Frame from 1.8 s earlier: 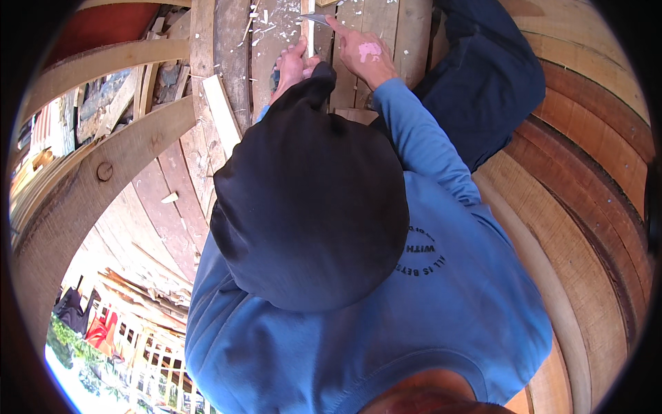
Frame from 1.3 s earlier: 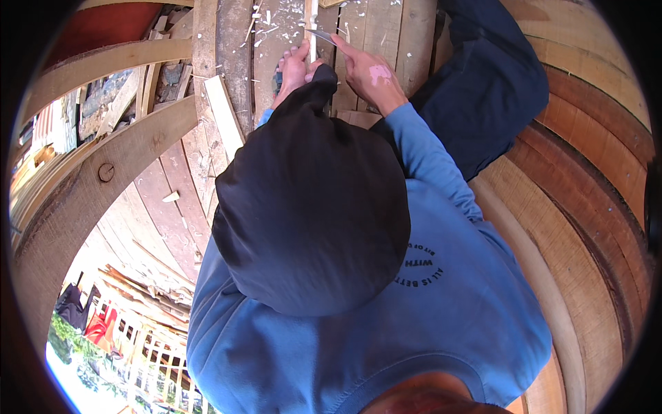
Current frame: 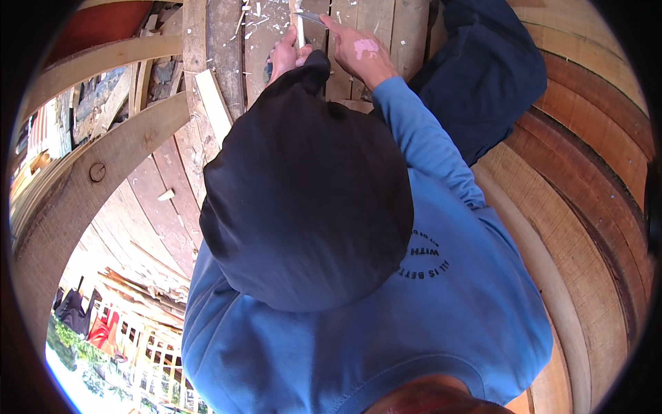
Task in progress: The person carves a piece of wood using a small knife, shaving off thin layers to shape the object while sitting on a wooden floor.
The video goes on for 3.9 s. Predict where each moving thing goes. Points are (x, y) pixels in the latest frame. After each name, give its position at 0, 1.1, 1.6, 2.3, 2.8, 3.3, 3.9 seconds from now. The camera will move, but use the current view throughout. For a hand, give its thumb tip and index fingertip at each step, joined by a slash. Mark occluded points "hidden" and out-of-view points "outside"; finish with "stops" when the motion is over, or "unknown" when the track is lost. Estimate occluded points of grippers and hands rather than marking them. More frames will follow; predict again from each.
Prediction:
small carving knife: (321, 19) (322, 29) (321, 27) (337, 27) (336, 26) (340, 28) (335, 24)
light notched wooden piece: (299, 29) (299, 35) (299, 34) (311, 27) stops
left hand: (288, 29)/(303, 45) (289, 30)/(304, 41) (290, 30)/(303, 41) (324, 49)/(310, 37) (323, 49)/(308, 38) (325, 38)/(315, 44) (318, 40)/(300, 38)
right hand: (338, 37)/(324, 19) (338, 43)/(321, 24) (336, 41)/(321, 22) (352, 46)/(341, 29) (351, 41)/(337, 24) (355, 45)/(343, 31) (350, 42)/(335, 24)

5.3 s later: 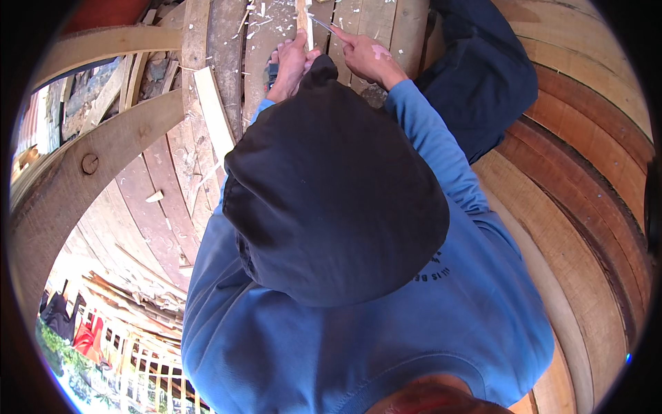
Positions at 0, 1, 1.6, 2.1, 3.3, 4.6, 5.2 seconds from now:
small carving knife: (331, 28) (332, 31) (331, 29) (335, 28) (350, 9) (326, 30) (321, 25)
left hand: (301, 28)/(307, 44) (303, 35)/(304, 50) (313, 52)/(298, 34) (310, 41)/(305, 42) (306, 37)/(303, 42) (309, 39)/(302, 43) (295, 38)/(303, 46)
right hand: (344, 47)/(332, 32) (349, 44)/(333, 29) (340, 49)/(331, 33) (353, 40)/(337, 24) (352, 34)/(351, 13) (341, 46)/(327, 27) (340, 41)/(324, 23)

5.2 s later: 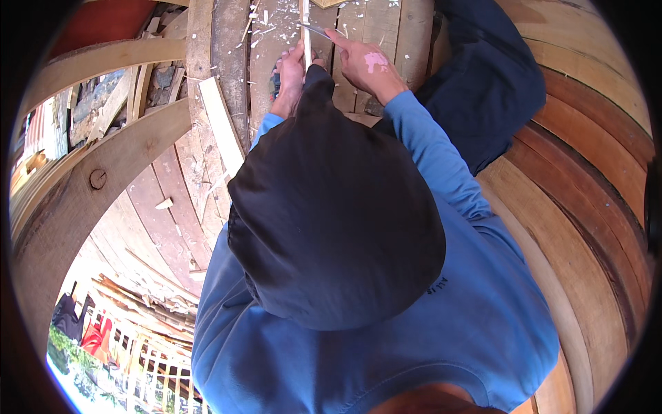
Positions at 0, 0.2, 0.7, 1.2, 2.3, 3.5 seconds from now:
small carving knife: (325, 32) (331, 35) (328, 29) (337, 31) (339, 30) (335, 34)
left hand: (300, 44)/(308, 53) (302, 44)/(305, 53) (303, 49)/(303, 55) (303, 49)/(306, 57) (310, 59)/(302, 52) (318, 58)/(299, 47)
right hand: (344, 48)/(328, 30) (350, 46)/(332, 29) (351, 48)/(335, 31) (353, 45)/(336, 26) (360, 40)/(338, 28) (345, 58)/(339, 35)

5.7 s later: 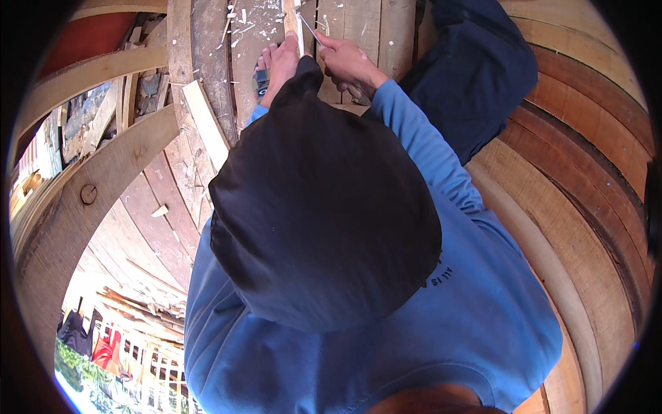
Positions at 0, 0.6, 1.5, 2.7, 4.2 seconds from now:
small carving knife: (314, 34) (317, 24) (326, 21) (347, 5) outside
light notched wooden piece: (295, 29) (297, 32) (298, 33) (297, 19) (274, 25)
left hand: (299, 39)/(294, 44) (300, 53)/(293, 40) (307, 39)/(292, 43) (305, 29)/(310, 22) (273, 3)/(283, 19)
right hand: (325, 51)/(314, 37) (330, 39)/(315, 23) (353, 27)/(347, 26) (324, 21)/outside (330, 18)/outside

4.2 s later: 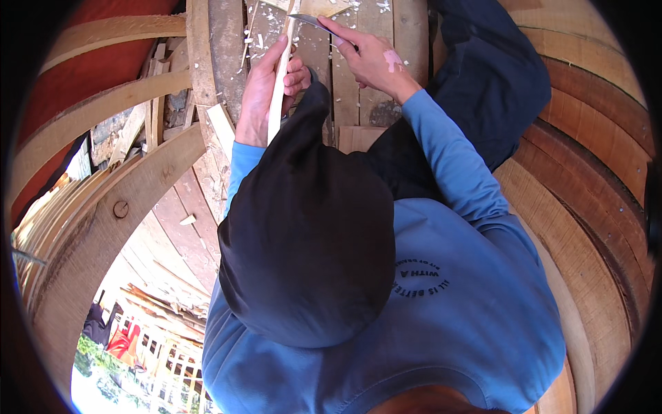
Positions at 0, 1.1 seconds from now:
small carving knife: (320, 24) outside
light notched wooden piece: (283, 57) (287, 32)
left hand: (280, 36)/(292, 50) (288, 17)/(300, 22)
right hand: (338, 44)/(321, 23) (328, 30)/(308, 1)

